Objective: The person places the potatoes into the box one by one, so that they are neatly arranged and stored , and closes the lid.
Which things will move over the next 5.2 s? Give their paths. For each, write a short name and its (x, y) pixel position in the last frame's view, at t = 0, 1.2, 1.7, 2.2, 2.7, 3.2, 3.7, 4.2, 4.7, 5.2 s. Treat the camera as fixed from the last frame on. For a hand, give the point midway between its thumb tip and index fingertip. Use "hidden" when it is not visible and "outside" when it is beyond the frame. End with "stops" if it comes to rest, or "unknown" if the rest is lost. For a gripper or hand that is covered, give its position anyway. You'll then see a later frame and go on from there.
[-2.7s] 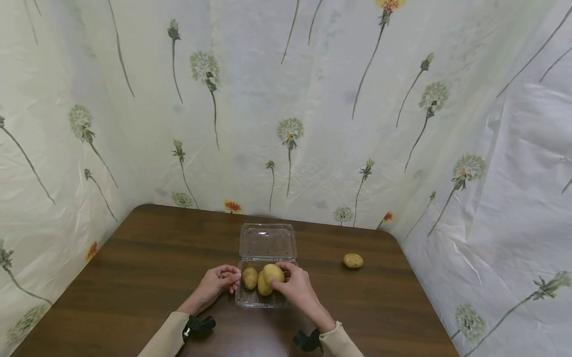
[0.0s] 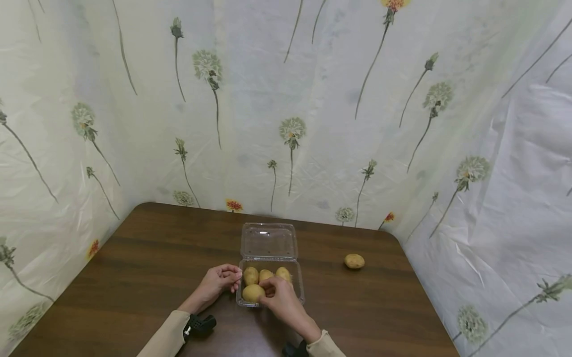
right hand: (271, 288) (281, 276) (294, 268) (311, 261) (328, 256) (346, 255) (358, 255) (366, 254) stops

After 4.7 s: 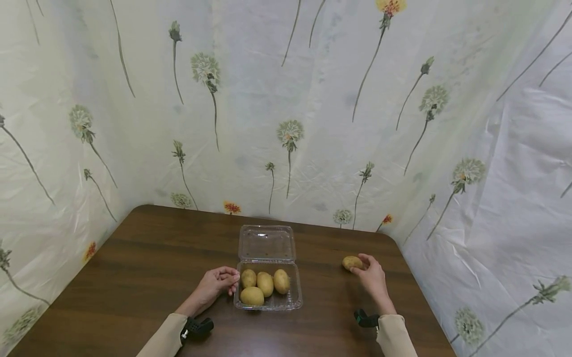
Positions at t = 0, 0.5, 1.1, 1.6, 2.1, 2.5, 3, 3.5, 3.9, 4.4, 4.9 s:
brownish-yellow potato: (352, 264) (353, 263) (352, 263) (352, 263) (351, 262) (351, 263) (351, 263) (352, 264) (350, 261) (345, 259) (338, 253)
right hand: (364, 258) (364, 256) (363, 258) (363, 259) (362, 259) (360, 259) (360, 260) (361, 261) (360, 259) (355, 256) (347, 250)

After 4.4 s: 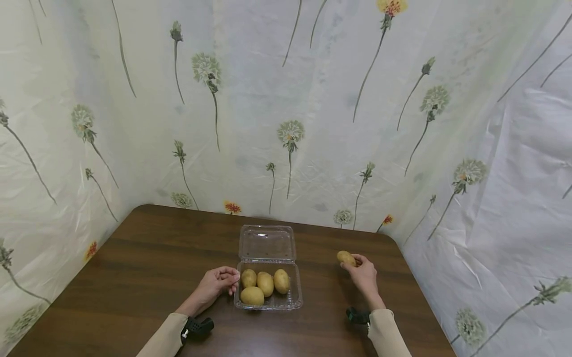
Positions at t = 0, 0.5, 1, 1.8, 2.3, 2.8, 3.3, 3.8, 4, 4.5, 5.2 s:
brownish-yellow potato: (346, 259) (338, 253) (327, 252) (303, 264) (293, 273) (286, 284) (282, 291) (281, 293) (280, 293) (279, 295) (278, 298)
right hand: (355, 256) (347, 250) (336, 249) (312, 260) (302, 270) (295, 279) (292, 286) (290, 288) stops

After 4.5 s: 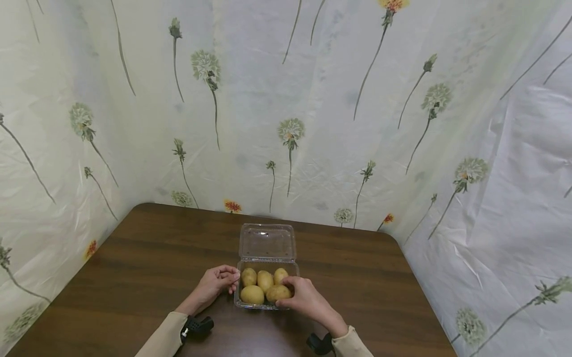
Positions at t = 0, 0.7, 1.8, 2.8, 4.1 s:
right hand: (289, 291) (288, 290) (295, 289) (296, 290) (304, 256)

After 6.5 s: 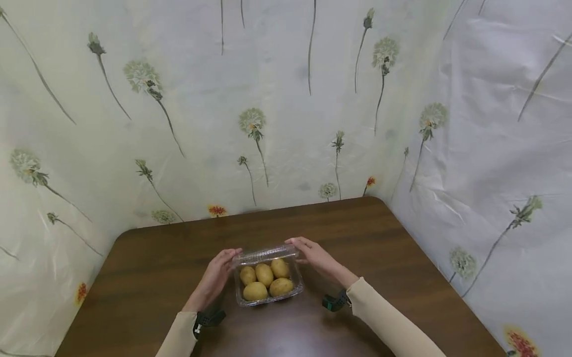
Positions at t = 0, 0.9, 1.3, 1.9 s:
left hand: (248, 250) (249, 274) (249, 284) (251, 285)
right hand: (300, 239) (306, 264) (309, 273) (307, 272)

